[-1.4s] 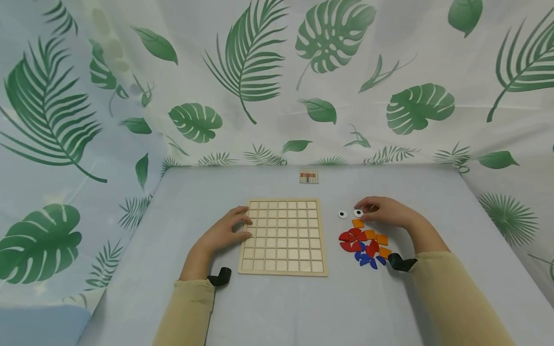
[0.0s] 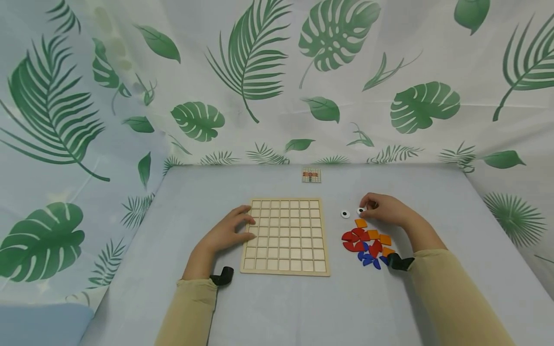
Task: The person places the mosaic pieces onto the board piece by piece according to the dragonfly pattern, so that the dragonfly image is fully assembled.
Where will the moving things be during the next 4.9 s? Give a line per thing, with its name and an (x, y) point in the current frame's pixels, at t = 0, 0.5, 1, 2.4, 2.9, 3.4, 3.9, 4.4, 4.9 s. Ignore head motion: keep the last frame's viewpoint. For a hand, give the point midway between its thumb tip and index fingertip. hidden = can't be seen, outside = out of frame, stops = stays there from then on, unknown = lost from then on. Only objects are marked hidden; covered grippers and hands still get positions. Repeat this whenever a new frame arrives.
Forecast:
white googly eye piece: (361, 210) (361, 208) (330, 203) (274, 211) stops
right hand: (368, 212) (367, 210) (338, 205) (283, 211) (283, 211) (282, 211) (289, 206) (335, 200) (353, 211)

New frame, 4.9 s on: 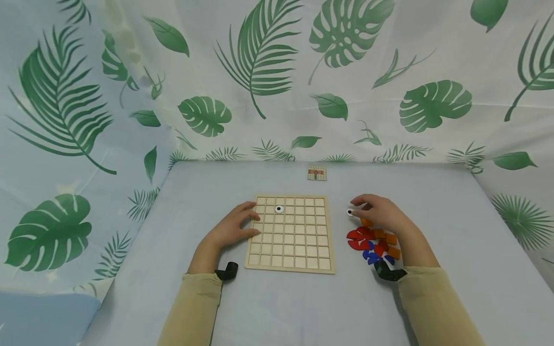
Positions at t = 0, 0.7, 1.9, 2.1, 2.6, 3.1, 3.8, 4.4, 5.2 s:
white googly eye piece: (351, 211) (350, 211) (351, 210) (351, 210) (350, 208) (329, 198) (293, 205) (289, 209) (289, 209)
right hand: (360, 210) (359, 211) (359, 211) (359, 211) (358, 209) (337, 199) (302, 205) (298, 208) (298, 209)

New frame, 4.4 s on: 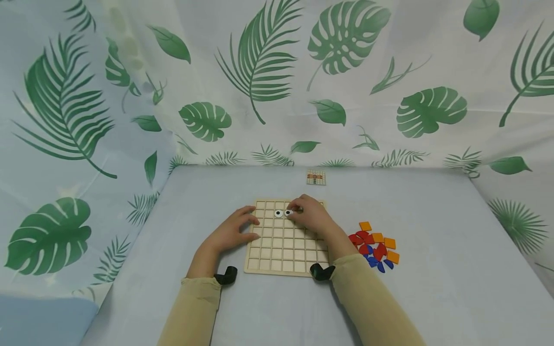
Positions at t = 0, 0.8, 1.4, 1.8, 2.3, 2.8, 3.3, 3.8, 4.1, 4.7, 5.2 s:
orange square piece: (390, 243) (390, 243) (390, 243) (390, 243) (390, 243) (390, 243) (389, 242) (389, 235) (390, 233) (387, 221) (387, 221)
right hand: (297, 212) (297, 213) (297, 213) (302, 207) (344, 205) (382, 226) (395, 245) (399, 240) (401, 247) (394, 246) (393, 249)

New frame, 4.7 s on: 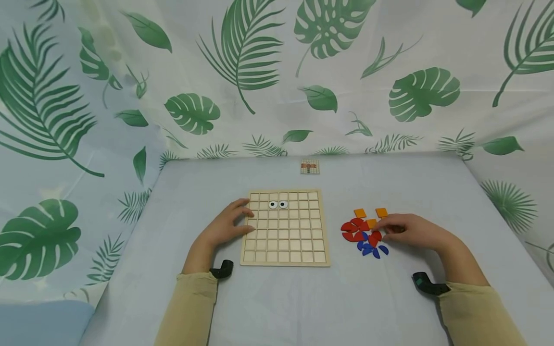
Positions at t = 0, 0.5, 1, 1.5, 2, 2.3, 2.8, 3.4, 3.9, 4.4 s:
red quarter-circle piece: (377, 235) (379, 234) (380, 234) (381, 233) (381, 233) (381, 232) (375, 227) (344, 213) (309, 208) (288, 209)
right hand: (388, 234) (387, 236) (385, 235) (385, 235) (386, 234) (385, 234) (381, 230) (350, 216) (316, 210) (295, 211)

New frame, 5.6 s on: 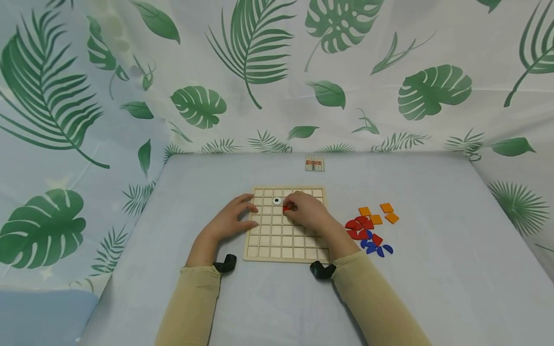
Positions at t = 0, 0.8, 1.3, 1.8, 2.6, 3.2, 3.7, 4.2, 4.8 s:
red quarter-circle piece: (368, 225) (368, 225) (368, 225) (368, 225) (369, 225) (370, 226) (370, 225) (359, 215) (318, 206)
right hand: (293, 209) (298, 204) (344, 202) (385, 224) (381, 225) (382, 225) (382, 225) (370, 217) (329, 207)

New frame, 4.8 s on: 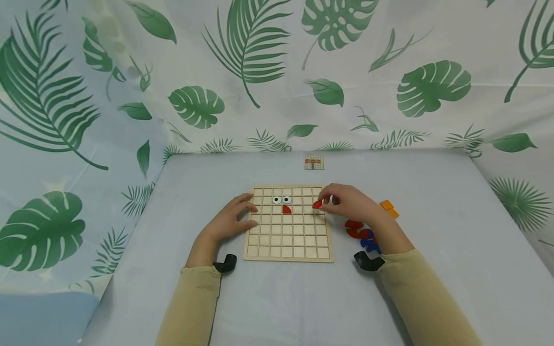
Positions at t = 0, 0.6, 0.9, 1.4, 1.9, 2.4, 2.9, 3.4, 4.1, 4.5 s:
red quarter-circle piece: (317, 205) (291, 205) (283, 206) (277, 209) stops
right hand: (328, 205) (303, 205) (294, 207) (288, 209) (288, 209) (286, 209) (288, 208) (311, 201) (372, 216) (389, 229)

